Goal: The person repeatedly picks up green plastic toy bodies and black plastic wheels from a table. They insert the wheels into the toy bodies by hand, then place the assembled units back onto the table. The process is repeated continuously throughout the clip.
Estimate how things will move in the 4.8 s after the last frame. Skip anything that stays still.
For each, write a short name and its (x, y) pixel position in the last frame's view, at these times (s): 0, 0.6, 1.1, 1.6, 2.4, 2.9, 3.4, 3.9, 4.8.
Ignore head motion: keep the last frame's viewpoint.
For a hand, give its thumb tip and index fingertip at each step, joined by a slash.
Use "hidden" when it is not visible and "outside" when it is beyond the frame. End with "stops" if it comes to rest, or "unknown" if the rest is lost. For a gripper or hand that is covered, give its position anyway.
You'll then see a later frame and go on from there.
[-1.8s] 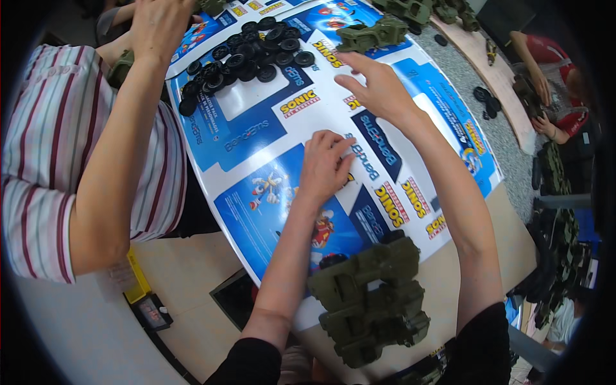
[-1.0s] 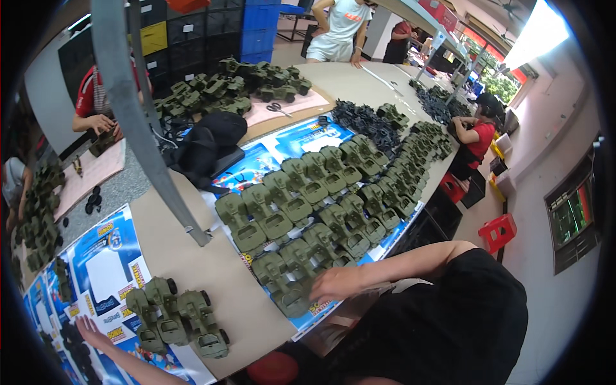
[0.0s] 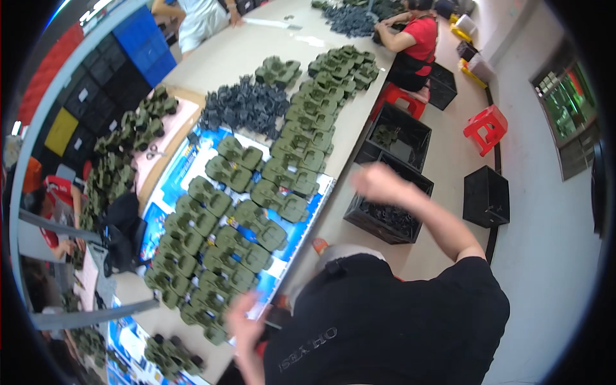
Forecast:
green toy jeep: (183, 355) (183, 355) (183, 355) (183, 355) (196, 351) (204, 347) (235, 241) (258, 229) (268, 229)
dark gray plastic grille: hidden hidden hidden hidden hidden hidden (248, 105) (248, 202) (264, 200)
left hand: (252, 306)/(248, 292) (345, 195)/(351, 166) (334, 251)/(355, 201) (168, 384)/(148, 381) (197, 342)/(181, 355) (193, 343)/(193, 342) (258, 243)/(214, 236) (287, 232)/(241, 212) (293, 230)/(245, 223)
right hand: (362, 184)/(364, 183) (390, 33)/(383, 23) (366, 42)/(357, 29) (321, 71)/(306, 67) (293, 212)/(293, 210) (265, 122)/(259, 121) (246, 110)/(245, 106) (266, 200)/(256, 194) (275, 201)/(255, 198)

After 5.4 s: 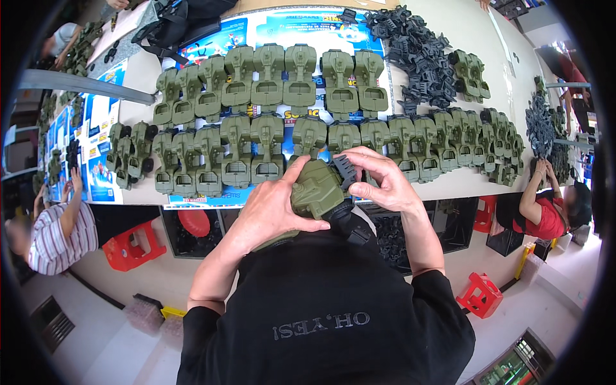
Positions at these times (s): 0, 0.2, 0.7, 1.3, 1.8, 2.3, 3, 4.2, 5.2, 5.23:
green toy jeep: (310, 196) (308, 196) (307, 205) (311, 199) (320, 204) (320, 204) (318, 198) (324, 222) (329, 196) (329, 196)
dark gray plastic grille: (346, 171) (352, 169) (342, 190) (355, 175) (356, 183) (355, 175) (353, 174) hidden (349, 182) (348, 181)
left hand: (326, 227)/(304, 157) (322, 227)/(301, 155) (317, 238)/(315, 165) (322, 231)/(308, 158) (331, 233)/(310, 161) (334, 231)/(310, 161) (337, 225)/(310, 157) (312, 245)/(311, 184) (330, 225)/(331, 152) (328, 225)/(331, 152)
right hand: (352, 189)/(342, 155) (366, 166)/(348, 139) (339, 199)/(331, 162) (363, 179)/(349, 153) (371, 168)/(338, 164) (376, 167)/(339, 161) (364, 169)/(345, 180) (328, 174)/(303, 189) (362, 145)/(327, 153) (363, 146)/(327, 153)

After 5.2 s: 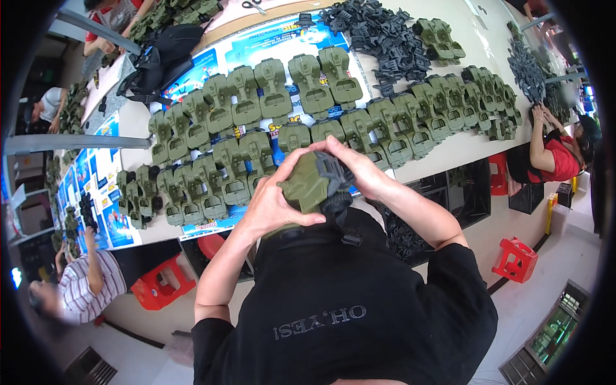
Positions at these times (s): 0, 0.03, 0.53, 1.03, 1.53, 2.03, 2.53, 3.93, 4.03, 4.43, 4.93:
green toy jeep: (306, 189) (305, 189) (308, 181) (303, 140) (437, 73) (465, 37) hidden (462, 43) stops
green toy jeep: hidden hidden hidden hidden hidden hidden hidden (146, 210) (169, 210) (265, 199) (326, 155)
left hand: (322, 219)/(307, 150) (321, 219)/(307, 149) (317, 206)/(304, 146) (298, 123)/(268, 108) (399, 96)/(371, 67) (263, 150)/(253, 144) (242, 160)/(239, 156) (132, 197)/(140, 194) (143, 196)/(163, 189) (241, 182)/(261, 178) (322, 157)/(309, 135)
right hand: (333, 135)/(307, 152) (333, 135)/(307, 152) (319, 134)/(305, 148) (320, 185)/(339, 133) (420, 106)/(443, 89) (470, 44)/(476, 41) (480, 64)/(484, 62) (397, 103)/(398, 97) (398, 91)/(397, 85) (391, 74)/(384, 61) (416, 51)/(407, 42)

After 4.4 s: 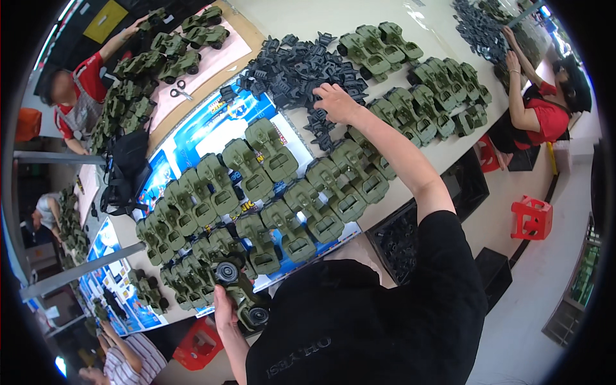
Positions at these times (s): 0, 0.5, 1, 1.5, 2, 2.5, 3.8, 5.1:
green toy jeep: (239, 292) (263, 260) (281, 254) (281, 264) (291, 266) (301, 257) (303, 302) (291, 320)
dark gray plastic grille: hidden (319, 98) (328, 211) (303, 225) (314, 236) (322, 223) (329, 284) (323, 304)
left hand: (214, 288)/(233, 271) (264, 260)/(255, 231) (302, 271)/(269, 220) (305, 276)/(270, 228) (318, 276)/(281, 234) (327, 271)/(282, 228) (319, 311)/(297, 266) (317, 325)/(291, 282)
right hand: (328, 116)/(316, 105) (335, 95)/(325, 86) (352, 214)/(331, 179) (320, 226)/(305, 207) (315, 232)/(299, 220) (322, 194)/(299, 214) (324, 275)/(301, 262) (319, 291)/(288, 281)

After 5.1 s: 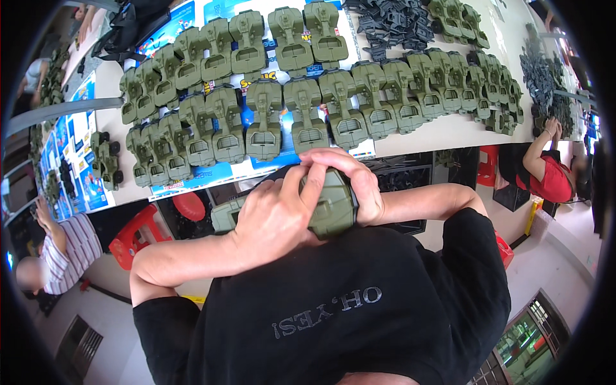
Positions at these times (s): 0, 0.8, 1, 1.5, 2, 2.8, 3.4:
green toy jeep: (310, 205) (313, 188) (313, 189) (318, 199) (293, 87) (497, 32) (490, 30)
dark gray plastic grille: (353, 197) (356, 174) (349, 184) hidden hidden hidden hidden
left hand: (315, 235)/(313, 159) (315, 221)/(316, 124) (307, 227)/(303, 148) (307, 237)/(298, 178) (292, 80)/(285, 68) (300, 68)/(296, 71) outside
right hand: (360, 175)/(313, 154) (336, 125)/(311, 146) (342, 125)/(309, 153) (331, 146)/(307, 166) (319, 137)/(348, 88) (487, 38)/(503, 42) (490, 60)/(492, 51)

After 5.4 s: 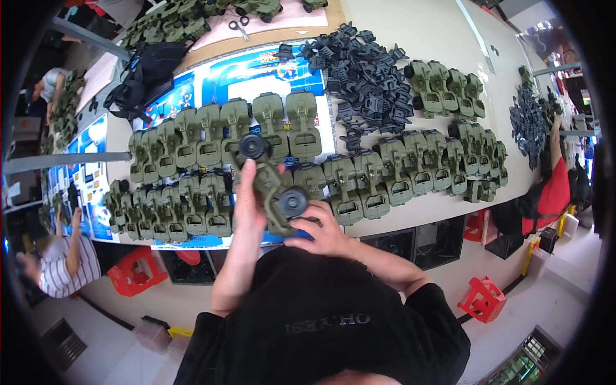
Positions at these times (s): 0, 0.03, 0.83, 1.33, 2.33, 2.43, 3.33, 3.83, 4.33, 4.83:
green toy jeep: (268, 185) (263, 185) (267, 203) (267, 234) (298, 231) (302, 236) (314, 234) (314, 251) (305, 272) (308, 233)
dark gray plastic grille: hidden hidden hidden hidden (327, 213) (333, 219) (340, 210) (343, 237) (337, 275) (334, 223)
left hand: (244, 165)/(262, 161) (239, 164)/(257, 160) (284, 221)/(248, 176) (267, 238)/(259, 197) (308, 261)/(302, 198) (312, 266)/(305, 204) (327, 265)/(307, 206) (316, 279)/(312, 216) (302, 272)/(314, 243) (316, 256)/(309, 197)
right hand: (296, 235)/(303, 222) (295, 240)/(299, 225) (336, 88)/(332, 82) (334, 92)/(324, 91) (348, 209)/(338, 210) (338, 203)/(330, 209) (342, 172)/(332, 199) (334, 194)/(310, 211) (323, 222)/(301, 240) (342, 178)/(316, 188)

